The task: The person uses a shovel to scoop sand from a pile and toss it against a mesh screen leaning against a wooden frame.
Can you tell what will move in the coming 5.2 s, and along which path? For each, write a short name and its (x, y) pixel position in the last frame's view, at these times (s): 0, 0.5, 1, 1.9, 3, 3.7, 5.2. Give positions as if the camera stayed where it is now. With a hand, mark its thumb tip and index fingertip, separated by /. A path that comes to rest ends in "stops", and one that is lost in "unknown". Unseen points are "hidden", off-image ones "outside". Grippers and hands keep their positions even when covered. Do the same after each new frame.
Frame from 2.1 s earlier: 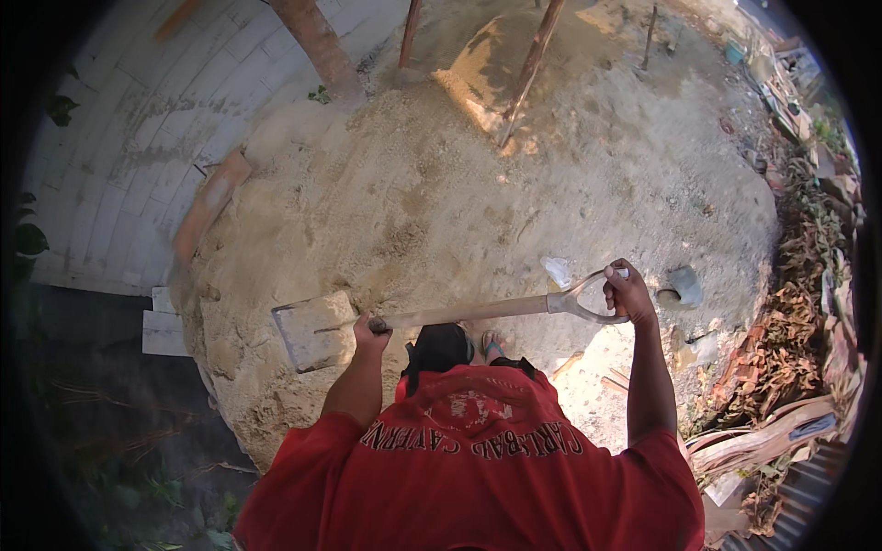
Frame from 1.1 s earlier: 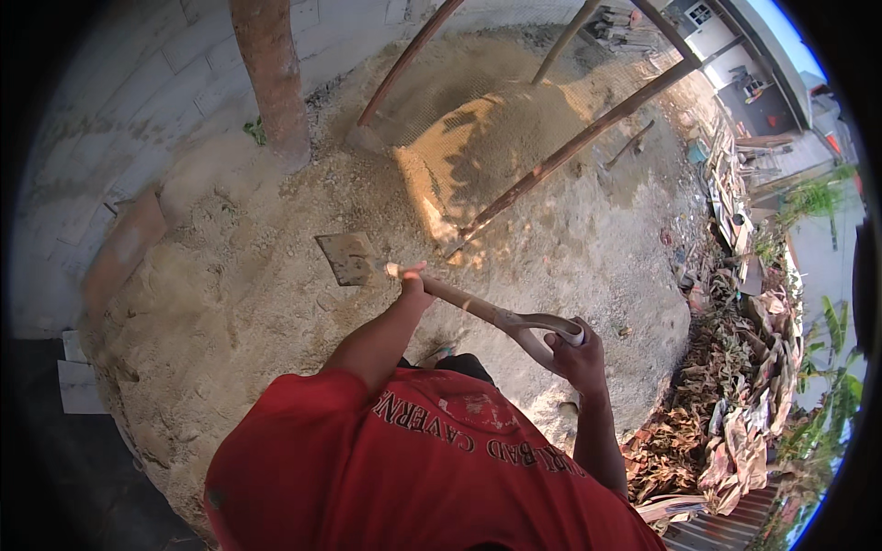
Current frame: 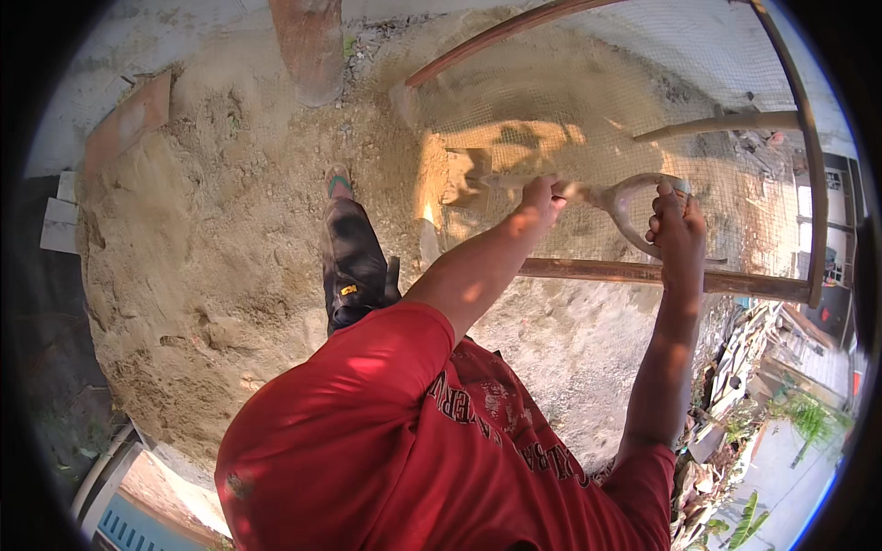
shovel with wooden shaft and D-handle: (562, 190) (542, 138) (540, 83) (470, 107) (420, 297) hidden (201, 524)
left hand: (557, 172)/(554, 179) (529, 139)/(524, 147) (528, 86)/(532, 95) (464, 111)/(468, 113) (384, 357)/(384, 337) outside (286, 539)/(286, 536)
right hand: (665, 185)/(661, 198) (660, 91)/(665, 108) (621, 6)/(632, 29) (508, 39)/(522, 54) (519, 315)/(523, 298) (333, 415)/(341, 410) (176, 518)/(180, 517)

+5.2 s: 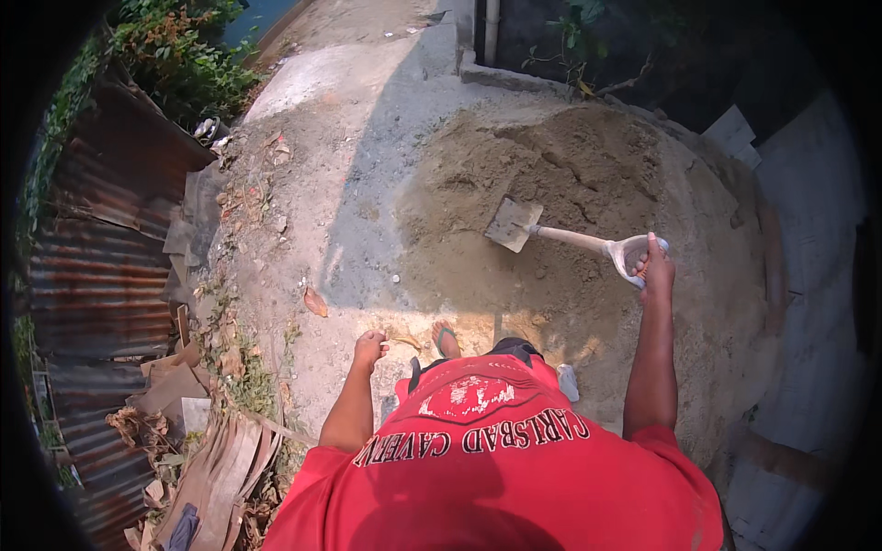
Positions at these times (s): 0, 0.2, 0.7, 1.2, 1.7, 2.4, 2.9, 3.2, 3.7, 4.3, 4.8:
shovel with wooden shaft and D-handle: (568, 237) (532, 238) (537, 189) (506, 129) (459, 128) (350, 321) (402, 332) (443, 301) (426, 246) (486, 247) (720, 440)
left hand: (384, 331)/(386, 332) (383, 271)/(385, 273) (341, 247)/(343, 244) (387, 136)/(387, 139) (463, 163)/(455, 172) (376, 322)/(372, 321) (429, 320)/(426, 320) (476, 282)/(473, 280) (458, 231)/(454, 228) (521, 215)/(518, 219) (757, 449)/(756, 436)
right hand: (649, 233)/(646, 247) (600, 242)/(595, 251) (617, 184)/(620, 198) (528, 119)/(541, 140) (394, 146)/(395, 173) (232, 392)/(226, 378) (314, 423)/(310, 414) (380, 391)/(370, 381) (340, 366)/(328, 360) (419, 379)/(404, 370) (541, 425)/(538, 404)

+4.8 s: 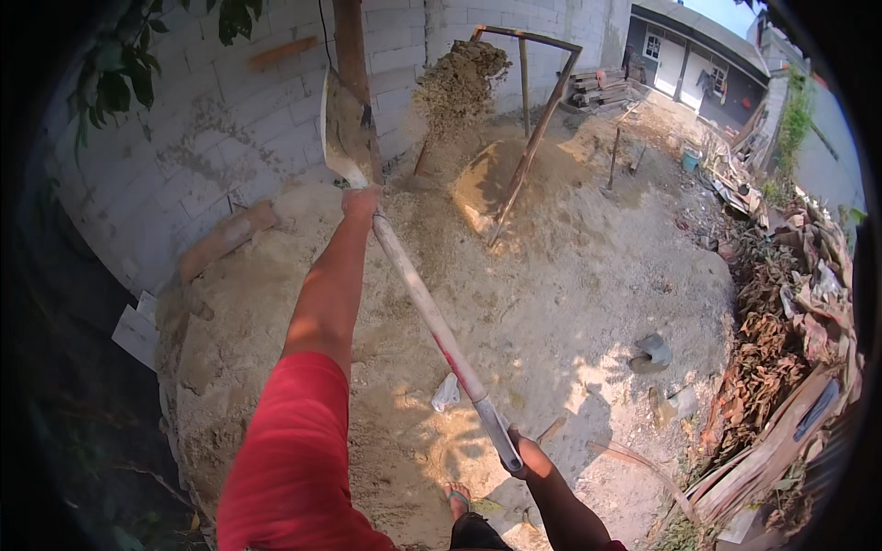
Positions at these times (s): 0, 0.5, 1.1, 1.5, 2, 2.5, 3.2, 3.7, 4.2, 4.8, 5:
shovel with wooden shaft and D-handle: (395, 255) outside outside outside outside outside outside outside (392, 349) (339, 405) (349, 518)
left hand: (374, 195)/(363, 203) (326, 546)/(318, 532) outside outside outside outside outside outside (350, 299)/(347, 301) (296, 350)/(296, 352) (291, 488)/(298, 490)
right hand: (510, 428)/(497, 445) (528, 549)/outside outside outside outside outside outside (516, 546)/outside (496, 471)/(484, 491) (490, 475)/(500, 487) (507, 524)/(523, 524)

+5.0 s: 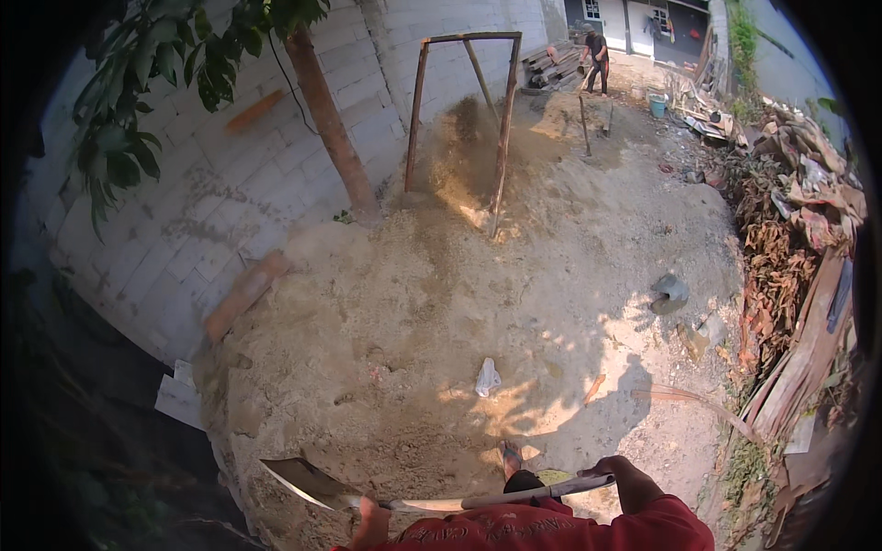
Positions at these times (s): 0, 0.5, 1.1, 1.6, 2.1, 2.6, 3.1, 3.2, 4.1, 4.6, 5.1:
shovel with wooden shaft and D-handle: (427, 504) outside outside outside outside outside outside outside (471, 525) (409, 219) (428, 330)
left hand: (367, 489)/(374, 491) outside outside outside outside outside outside outside (436, 546)/(435, 546) (389, 180)/(384, 188) (397, 296)/(394, 298)
right hand: (577, 475)/(593, 475) (575, 535)/(597, 525) outside outside (699, 548)/outside outside outside (635, 550)/outside (578, 430)/(589, 444) (507, 335)/(499, 347) (565, 397)/(573, 413)

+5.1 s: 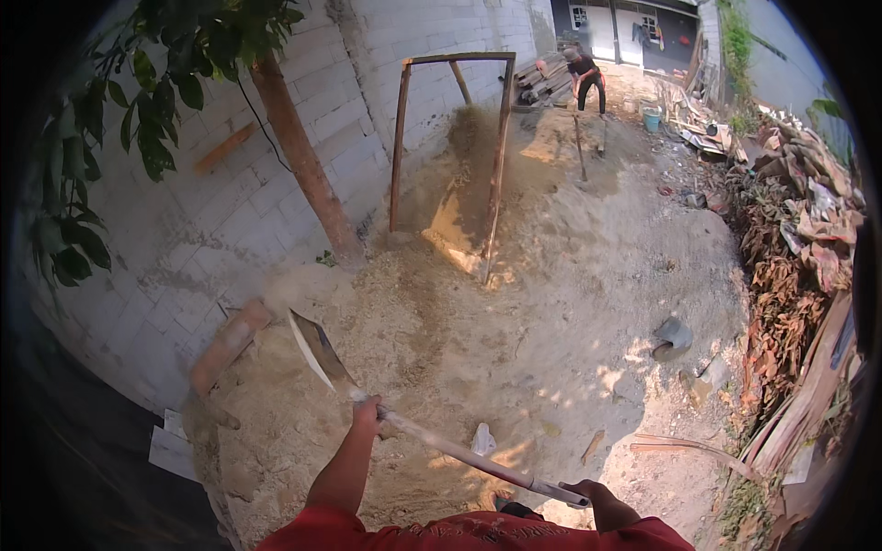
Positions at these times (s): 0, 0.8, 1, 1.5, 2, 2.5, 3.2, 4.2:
shovel with wooden shaft and D-handle: (413, 430) outside outside outside outside outside outside (391, 529)
left hand: (377, 394)/(374, 395) outside outside outside outside outside outside (341, 484)/(343, 487)
right hand: (562, 485)/(569, 498) (554, 539)/(569, 533) outside outside outside unknown

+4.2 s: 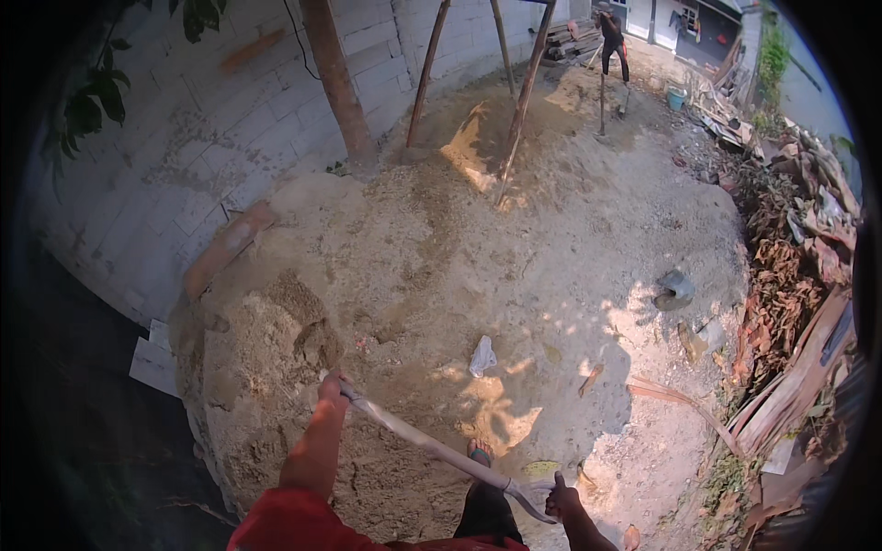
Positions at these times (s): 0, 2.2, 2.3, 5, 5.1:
shovel with wooden shaft and D-handle: (393, 423) outside outside (532, 451) (535, 450)
left hand: (339, 369)/(341, 372) outside outside (367, 433)/(370, 438) (367, 456)/(372, 460)
right hand: (560, 471)/(553, 491) outside outside (595, 439)/(607, 442) (599, 422)/(616, 425)

